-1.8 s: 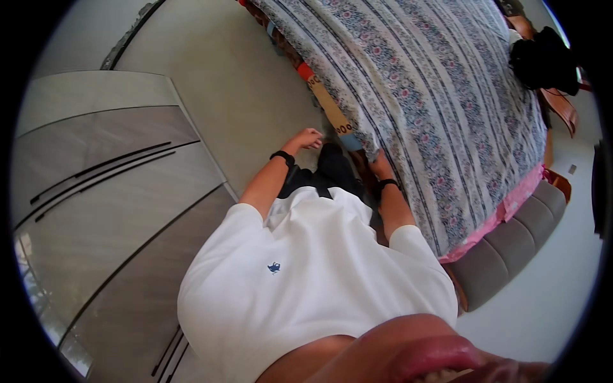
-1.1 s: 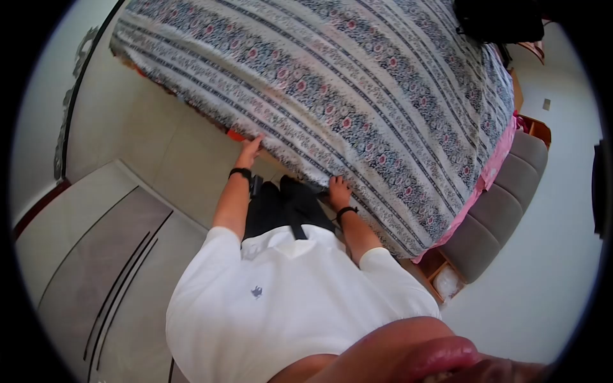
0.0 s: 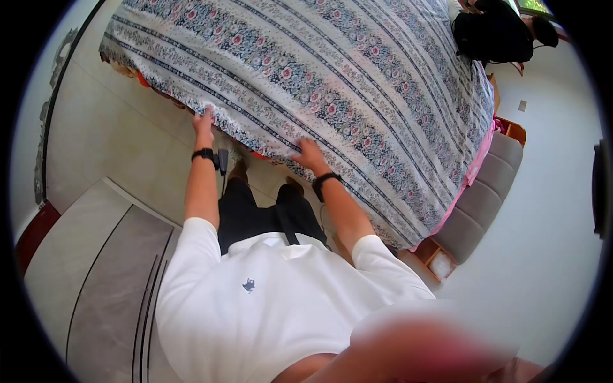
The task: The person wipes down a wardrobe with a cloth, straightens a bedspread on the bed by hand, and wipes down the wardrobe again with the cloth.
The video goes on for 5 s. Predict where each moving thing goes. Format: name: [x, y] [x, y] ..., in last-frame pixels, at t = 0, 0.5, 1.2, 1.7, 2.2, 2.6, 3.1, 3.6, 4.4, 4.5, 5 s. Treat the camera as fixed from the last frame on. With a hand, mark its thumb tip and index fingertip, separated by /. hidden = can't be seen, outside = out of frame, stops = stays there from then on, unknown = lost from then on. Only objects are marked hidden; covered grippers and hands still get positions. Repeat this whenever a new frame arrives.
striped floral bedspread: [345, 67] [312, 51] outside outside outside outside outside outside outside outside outside
left hand: [211, 103]/[209, 106] [200, 112]/[196, 122] [165, 75]/[165, 81] [124, 49]/[123, 58] [98, 43]/[99, 44] [83, 41]/[83, 36] [78, 38]/[83, 27] [77, 35]/[80, 31] [76, 43]/[79, 44] [82, 43]/[85, 43] [110, 44]/[108, 41]
right hand: [294, 154]/[300, 143] [263, 147]/[268, 137] [225, 99]/[225, 86] [171, 75]/[179, 57] [126, 62]/[134, 46] [125, 65]/[132, 57] [108, 67]/[111, 67] [106, 66]/[110, 68] [111, 68]/[117, 69] stops

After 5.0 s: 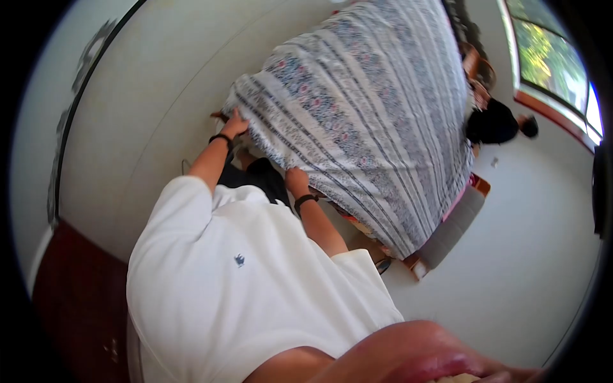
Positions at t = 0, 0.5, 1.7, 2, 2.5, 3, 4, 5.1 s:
striped floral bedspread: [378, 115] [377, 124] [387, 115] [377, 114] [370, 116] [381, 96] [389, 126] [403, 164]
left hand: [249, 118]/[233, 103] [221, 84]/[227, 87] [195, 70]/[191, 77] [192, 74]/[190, 87] [191, 81]/[184, 94] [193, 75]/[188, 84] [223, 89]/[220, 87] [325, 170]/[334, 165]
right hand: [288, 172]/[290, 174] [288, 169]/[291, 170] [218, 98]/[221, 96] [212, 104]/[215, 103] [217, 104]/[220, 104] [216, 99]/[221, 99] [255, 142]/[256, 144] [325, 208]/[323, 207]

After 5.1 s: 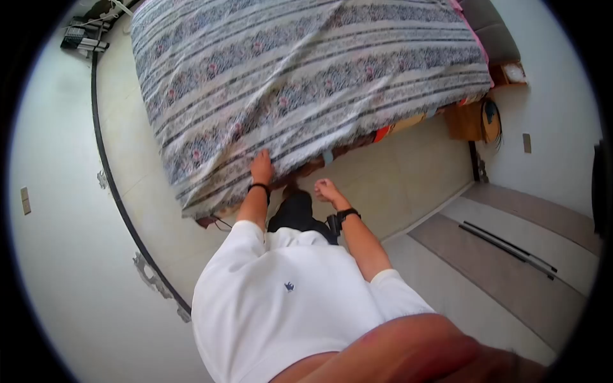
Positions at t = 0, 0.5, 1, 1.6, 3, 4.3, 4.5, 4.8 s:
striped floral bedspread: [302, 57] [327, 56] [353, 52] [359, 55] [396, 56] [443, 55] [437, 56] [434, 46]
left hand: [271, 166]/[268, 154] [331, 148]/[327, 136] [374, 124]/[370, 112] [385, 125]/[381, 122] [429, 98]/[424, 95] [450, 100]/[442, 103] [451, 102]/[445, 106] [445, 103]/[441, 108]
right hand: [317, 184]/[318, 183] [388, 138]/[387, 137] [425, 104]/[424, 109] [437, 104]/[440, 110] [461, 94]/[464, 97] [494, 81]/[492, 79] stops

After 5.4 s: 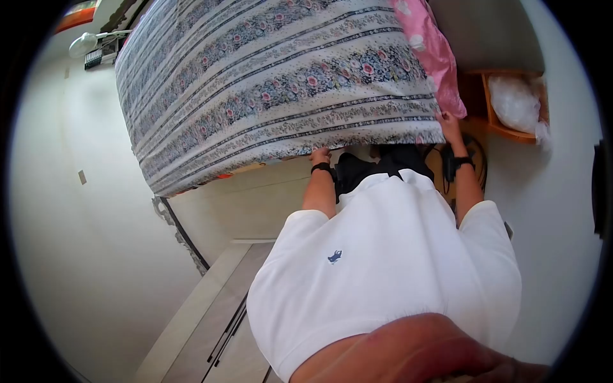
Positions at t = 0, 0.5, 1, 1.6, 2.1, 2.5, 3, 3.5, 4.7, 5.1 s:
striped floral bedspread: [263, 67] [270, 58] [262, 62] [264, 36] [271, 39] [267, 76] [304, 63] [311, 77] [253, 98] [210, 102]
left hand: [323, 142]/[317, 147] [351, 134]/[332, 117] [341, 134]/[337, 117] [385, 40]/[365, 23] [385, 36]/[367, 24] [315, 86]/[313, 87] [302, 148]/[301, 147] [268, 158]/[266, 152] [233, 164]/[233, 159] [204, 160]/[203, 155]
right hand: [438, 110]/[438, 112] [413, 39]/[416, 40] [409, 36]/[414, 36] [405, 38]/[403, 42] [405, 39]/[407, 44] [398, 70]/[405, 61] [360, 112]/[353, 99] [367, 133]/[369, 125] [245, 141]/[249, 137] [226, 129]/[230, 127]

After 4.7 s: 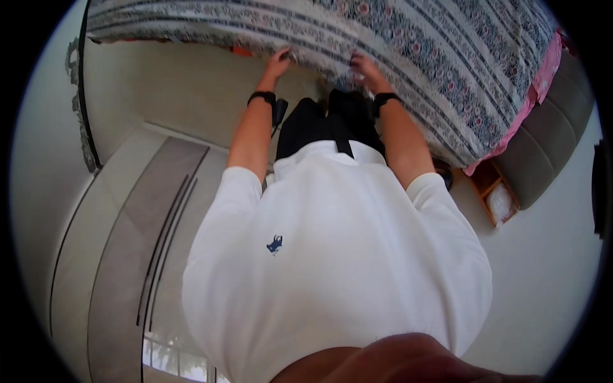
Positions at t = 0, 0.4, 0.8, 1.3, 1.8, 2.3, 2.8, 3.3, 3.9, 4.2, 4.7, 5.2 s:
striped floral bedspread: [421, 43] outside outside outside [245, 8] outside outside outside outside outside hidden hidden
left hand: [289, 53]/[290, 45] [260, 19]/[263, 9] [216, 21]/[212, 12] [163, 19]/[147, 16] [144, 27]/[149, 28] [128, 40]/[130, 42] [118, 33]/[129, 30] [108, 29]/[117, 31] [102, 36]/[108, 43] [98, 37]/[103, 40] [83, 44]/[83, 41] [75, 50]/[71, 47]
right hand: [355, 55]/[354, 51] [348, 20]/[347, 19] [279, 16]/[297, 13] [185, 24]/[199, 16] [258, 39]/[259, 43] [253, 48]/[252, 50] [207, 12]/[219, 28] [193, 26]/[198, 28] [207, 41]/[206, 52] [155, 31]/[161, 35] [99, 35]/[103, 24] [123, 26]/[133, 13]

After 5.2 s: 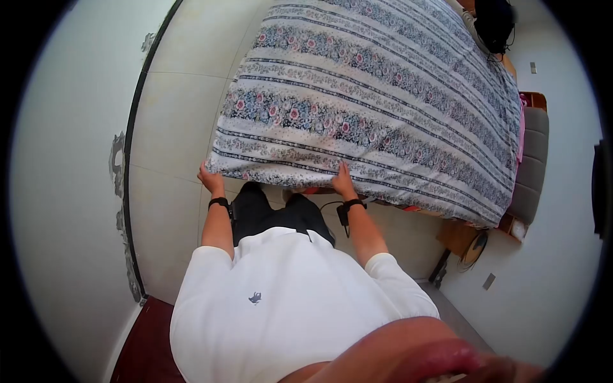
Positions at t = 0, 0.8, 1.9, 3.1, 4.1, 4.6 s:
striped floral bedspread: [383, 91] [365, 66] [368, 60] [328, 69] [373, 60] [374, 69]
left hand: [213, 166]/[203, 157] [203, 113]/[207, 111] [257, 68]/[272, 69] [280, 49]/[275, 54] [270, 42]/[265, 46] [274, 33]/[279, 27]
right hand: [334, 174]/[339, 162] [266, 120]/[282, 115] [234, 134]/[244, 139] [236, 137]/[235, 132] [231, 137]/[227, 135] [236, 152]/[241, 154]

